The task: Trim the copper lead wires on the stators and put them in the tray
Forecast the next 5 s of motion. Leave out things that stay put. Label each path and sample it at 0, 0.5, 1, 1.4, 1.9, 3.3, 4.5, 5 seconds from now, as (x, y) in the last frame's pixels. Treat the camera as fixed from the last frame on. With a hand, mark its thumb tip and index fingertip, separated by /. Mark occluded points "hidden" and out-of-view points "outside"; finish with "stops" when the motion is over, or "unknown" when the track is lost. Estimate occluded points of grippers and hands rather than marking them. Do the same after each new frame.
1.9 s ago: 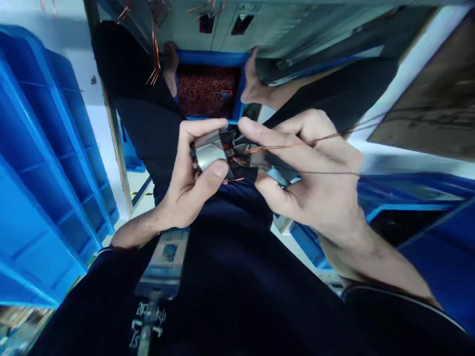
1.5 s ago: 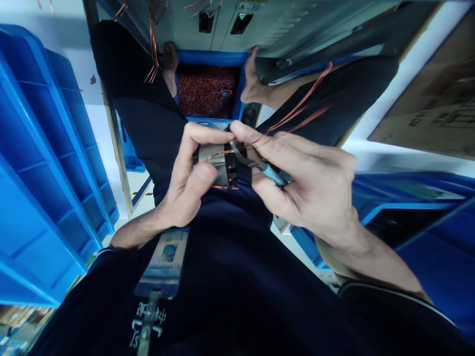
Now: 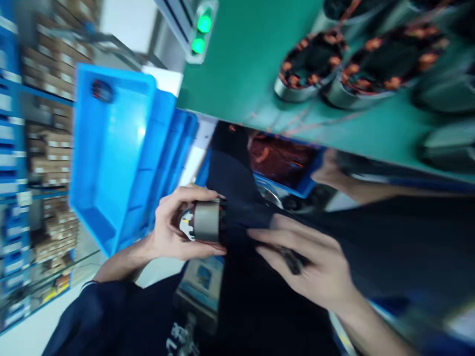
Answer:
blue-handled wire cutters: (288, 257) (283, 229) (275, 229) (270, 230) (320, 253) (316, 255) (282, 175) (325, 221)
copper-wound steel stator: (203, 221) (83, 115) (92, 109) (91, 111) (91, 111) hidden hidden hidden
copper-wound steel stator: (310, 67) (310, 67) (310, 67) (310, 67) (239, 98) hidden (267, 173) (284, 207)
left hand: (217, 259)/(208, 192) (119, 125)/(100, 107) (112, 121)/(97, 108) (250, 97)/(237, 67) (381, 138)/(347, 94) unknown
right hand: (259, 243)/(252, 239) (264, 225)/(258, 216) unknown

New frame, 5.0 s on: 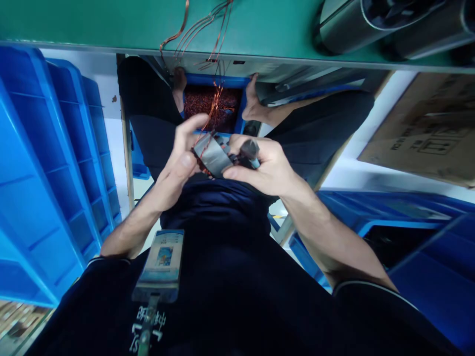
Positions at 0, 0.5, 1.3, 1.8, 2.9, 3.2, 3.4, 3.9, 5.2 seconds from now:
blue-handled wire cutters: (249, 153) (265, 178) (236, 158) (266, 171) (269, 179) (266, 184) (263, 182) (229, 134) (258, 165)
copper-wound steel stator: (214, 155) (216, 161) (219, 157) (239, 172) (233, 175) (236, 177) (233, 176) (216, 143) (219, 144)
left hand: (235, 153)/(220, 113) (218, 178)/(231, 133) (230, 147)/(218, 142) (215, 157)/(254, 151) (268, 122)/(266, 109) (258, 123)/(256, 116) (229, 153)/(237, 156) (228, 130)/(207, 129) (209, 145)/(226, 126)
right hand: (211, 167)/(213, 154) (256, 180)/(235, 155) (231, 163)/(221, 150) (263, 173)/(251, 141) (257, 184)/(257, 142) (257, 182)/(245, 147) (254, 179)/(242, 145) (231, 144)/(215, 123) (261, 169)/(240, 128)

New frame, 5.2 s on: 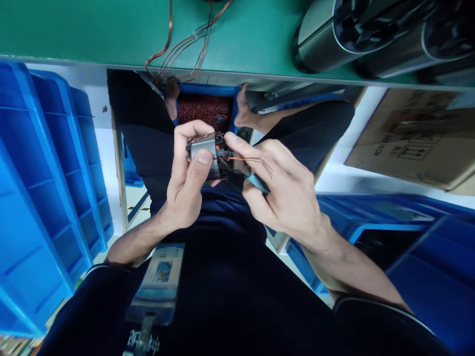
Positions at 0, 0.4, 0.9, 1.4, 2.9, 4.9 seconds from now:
blue-handled wire cutters: (249, 176) (221, 143) (219, 147) (226, 154) (312, 117) (205, 127)
copper-wound steel stator: (208, 156) (178, 163) outside outside hidden hidden
copper-wound steel stator: hidden outside outside outside (203, 163) (180, 129)
left hand: (198, 158)/(214, 139) (166, 146)/(173, 149) outside outside (210, 197)/(211, 168) (187, 130)/(181, 123)
right hand: (252, 179)/(228, 140) (219, 153)/(205, 133) (196, 162)/(189, 140) (210, 165)/(207, 155) (238, 149)/(228, 161) (195, 136)/(193, 134)

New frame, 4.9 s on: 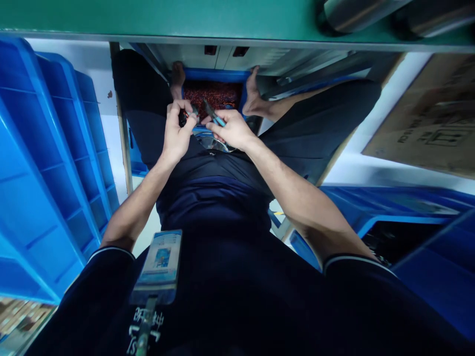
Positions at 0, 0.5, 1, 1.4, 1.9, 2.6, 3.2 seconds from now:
blue-handled wire cutters: (214, 116) (249, 141) (253, 166) (257, 170) (258, 162) (254, 165) (221, 124)
copper-wound steel stator: (188, 118) (214, 143) (204, 147) (209, 151) (212, 153) (220, 164) hidden
left hand: (195, 118)/(189, 112) (228, 119)/(217, 94) (225, 131)/(225, 100) (237, 103)/(228, 73) (200, 150)/(219, 126) (212, 141)/(230, 152) unknown
right hand: (203, 125)/(201, 123) (216, 169)/(225, 159) (248, 165)/(230, 135) (248, 169)/(231, 144) (255, 162)/(237, 128) (251, 161)/(231, 138) (221, 136)/(205, 116)

